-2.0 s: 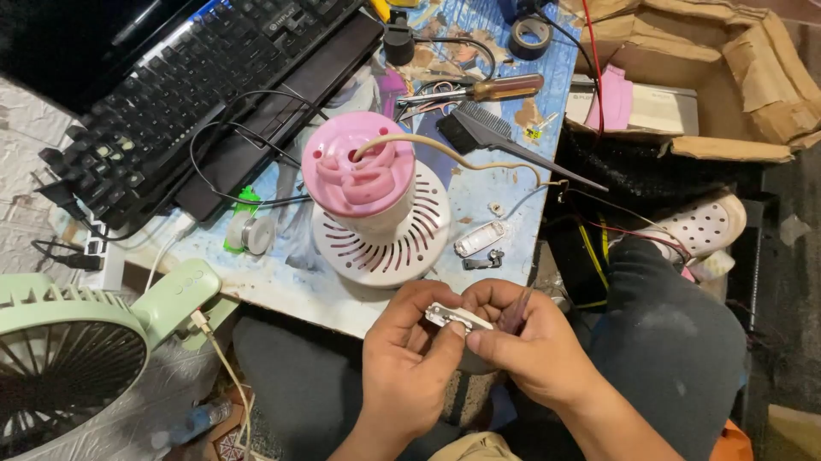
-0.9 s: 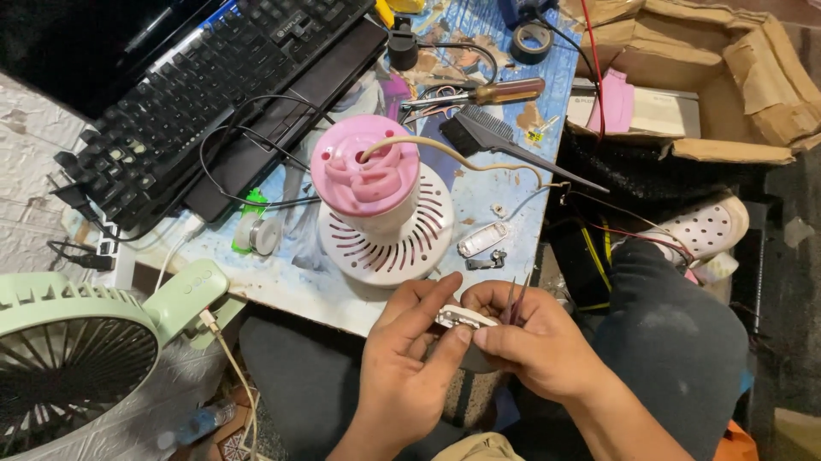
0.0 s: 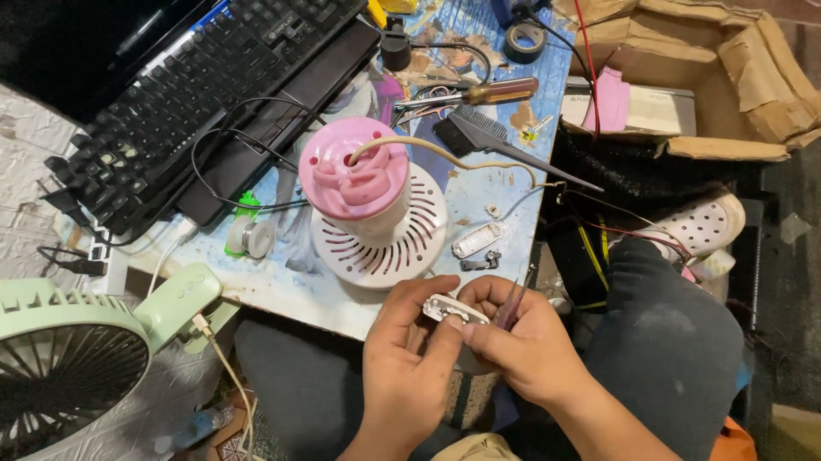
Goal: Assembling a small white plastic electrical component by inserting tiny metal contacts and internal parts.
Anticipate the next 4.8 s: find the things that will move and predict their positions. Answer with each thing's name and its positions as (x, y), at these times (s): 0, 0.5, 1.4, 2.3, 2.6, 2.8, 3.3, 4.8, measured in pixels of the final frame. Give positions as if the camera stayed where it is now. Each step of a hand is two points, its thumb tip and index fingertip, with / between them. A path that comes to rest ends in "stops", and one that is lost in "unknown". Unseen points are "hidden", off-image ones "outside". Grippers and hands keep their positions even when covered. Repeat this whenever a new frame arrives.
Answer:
left hand: (452, 319)/(458, 284) (454, 319)/(460, 275) (449, 320)/(460, 291) (456, 321)/(442, 258) (454, 316)/(454, 262) (454, 318)/(464, 290) stops
right hand: (460, 324)/(465, 317) (461, 323)/(462, 315) (457, 324)/(456, 306) (460, 321)/(457, 312) (456, 326)/(460, 317) (454, 323)/(460, 308) (462, 327)/(468, 313) (506, 286)/(462, 313)

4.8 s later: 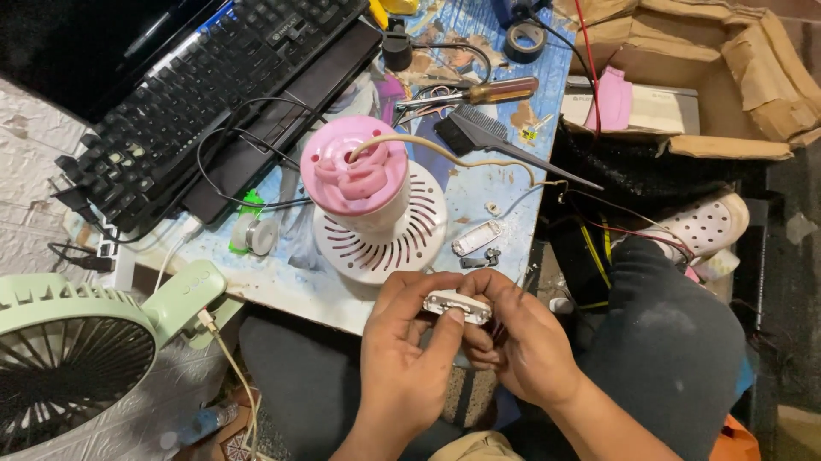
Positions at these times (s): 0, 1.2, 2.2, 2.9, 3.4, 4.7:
white plastic switch housing with metal contacts: (457, 306) (463, 297) stops
left hand: (453, 307)/(465, 282) (460, 306)/(477, 273) (458, 296)/(451, 236) (460, 299)/(457, 237) (461, 300)/(473, 258) (466, 298)/(457, 238)
right hand: (504, 283)/(461, 309) (487, 286)/(456, 281) (487, 289)/(473, 290) (487, 284)/(469, 283) stops

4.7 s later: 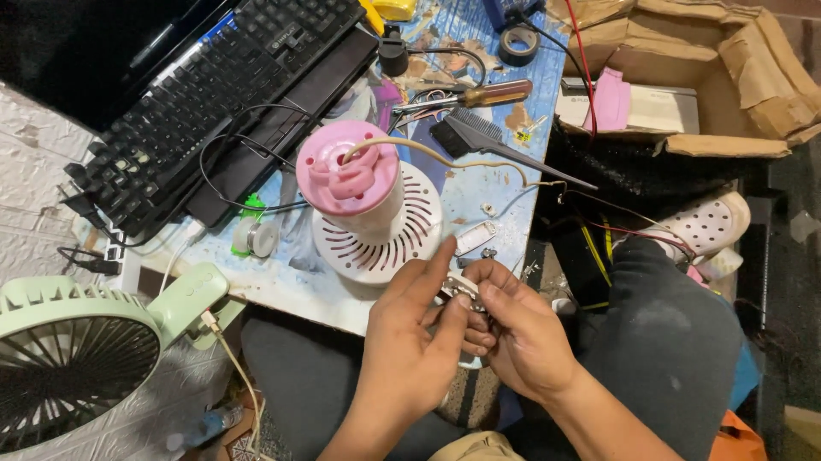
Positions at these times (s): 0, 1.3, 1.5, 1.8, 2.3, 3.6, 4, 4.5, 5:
white plastic switch housing with metal contacts: (462, 291) (465, 293) (466, 292) (461, 291) (458, 290) (485, 316) (484, 337) (478, 305) (466, 303)
pink-handled tweezers: hidden hidden hidden hidden hidden hidden (546, 361) (533, 312) (532, 315)
left hand: (462, 296)/(453, 237) (458, 301)/(473, 266) (461, 301)/(462, 250) (455, 299)/(432, 231) (458, 301)/(427, 232) (479, 322)/(471, 302) (479, 351)/(467, 322) (469, 307)/(470, 282) (461, 306)/(465, 279)
right hand: (488, 283)/(466, 281) (489, 278)/(470, 284) (491, 282)/(468, 283) (484, 280)/(462, 286) (478, 286)/(459, 286) (513, 320)/(492, 306) (513, 346)/(489, 329) (494, 304)/(476, 306) (493, 307)/(488, 293)

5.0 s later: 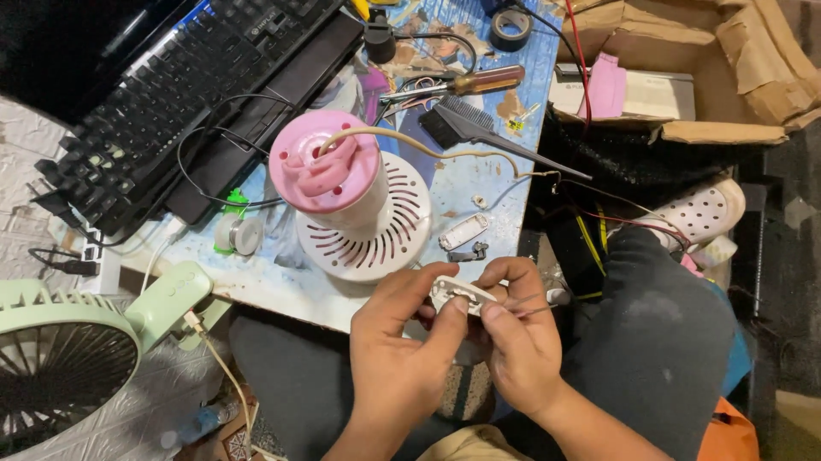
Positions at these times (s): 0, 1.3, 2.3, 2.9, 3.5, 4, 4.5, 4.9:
white plastic switch housing with metal contacts: (462, 297) (452, 293) (448, 291) (449, 296) (443, 297) (446, 293) (452, 285) (454, 284)
pink-handled tweezers: (530, 309) (500, 297) (507, 295) (502, 295) (498, 290) (502, 286) hidden hidden
left hand: (456, 301)/(460, 273) (443, 306)/(439, 248) (446, 304)/(440, 260) (447, 304)/(450, 274) (437, 308)/(440, 267) (441, 302)/(447, 281) (441, 299)/(442, 248) (447, 292)/(453, 253)
right hand: (490, 301)/(484, 286) (460, 303)/(451, 290) (475, 298)/(455, 287) (483, 300)/(464, 286) (471, 300)/(450, 293) (480, 292)/(456, 286) (479, 284)/(461, 281) (481, 288)/(462, 276)

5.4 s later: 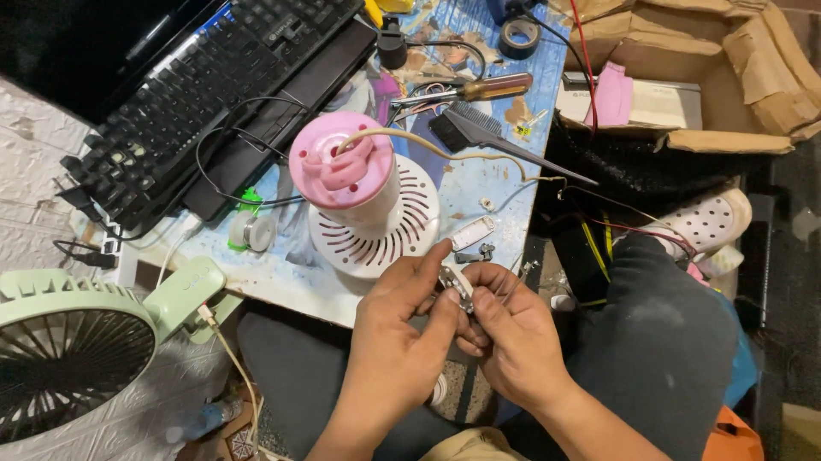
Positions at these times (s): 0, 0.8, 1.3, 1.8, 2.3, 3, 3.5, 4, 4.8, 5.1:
white plastic switch housing with metal contacts: (457, 286) (452, 289) (461, 288) (451, 289) (450, 291) (459, 288) (458, 289) (457, 288) (443, 301) (443, 308)
pink-handled tweezers: hidden hidden hidden hidden hidden (524, 289) (523, 292) (517, 304) (507, 295) (494, 300)
left hand: (449, 295)/(449, 244) (447, 295)/(458, 279) (454, 296)/(461, 268) (443, 300)/(443, 248) (445, 294)/(451, 273) (463, 293)/(466, 269) (463, 292)/(469, 265) (457, 293)/(459, 249) (445, 299)/(454, 281) (446, 307)/(458, 288)
right hand: (482, 290)/(460, 284) (481, 289)/(463, 289) (492, 287)/(467, 283) (476, 292)/(460, 282) (483, 288)/(466, 291) (492, 283)/(479, 283) (489, 291)/(478, 287) (485, 293)/(468, 282) (486, 298)/(465, 292) (463, 317)/(460, 308)

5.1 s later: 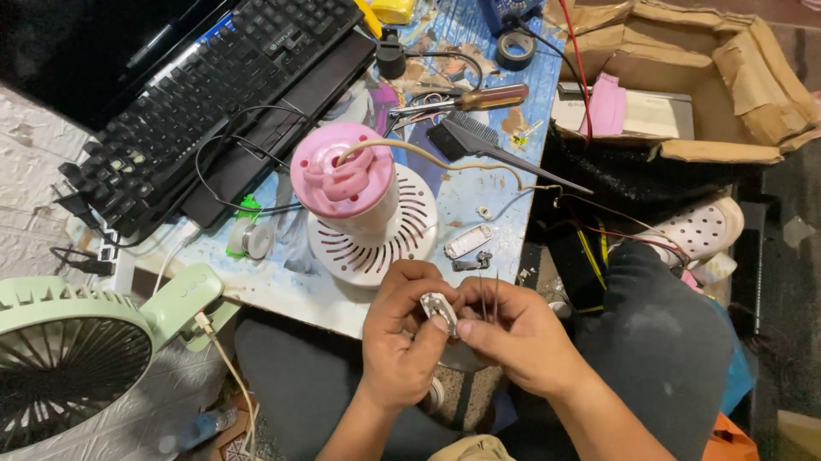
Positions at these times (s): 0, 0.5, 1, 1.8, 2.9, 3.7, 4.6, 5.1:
white plastic switch housing with metal contacts: (440, 314) (447, 310) (447, 301) (448, 311) (454, 301) (460, 299) (457, 287) (460, 286)
pink-handled tweezers: (490, 306) (495, 309) (500, 305) (503, 306) (529, 281) (525, 287) (554, 284) (559, 271)
left hand: (443, 313)/(455, 294) (449, 312)/(462, 292) (452, 305)/(460, 278) (440, 309)/(453, 301) (457, 307)/(468, 269) (465, 313)/(472, 254) (468, 313)/(464, 246) (478, 310)/(463, 247)
right hand: (459, 323)/(457, 314) (461, 322)/(450, 300) (461, 312)/(447, 275) (454, 320)/(448, 302) (488, 287)/(482, 255) (480, 286)/(473, 272) (564, 264)/(523, 259) (536, 278)/(536, 269)

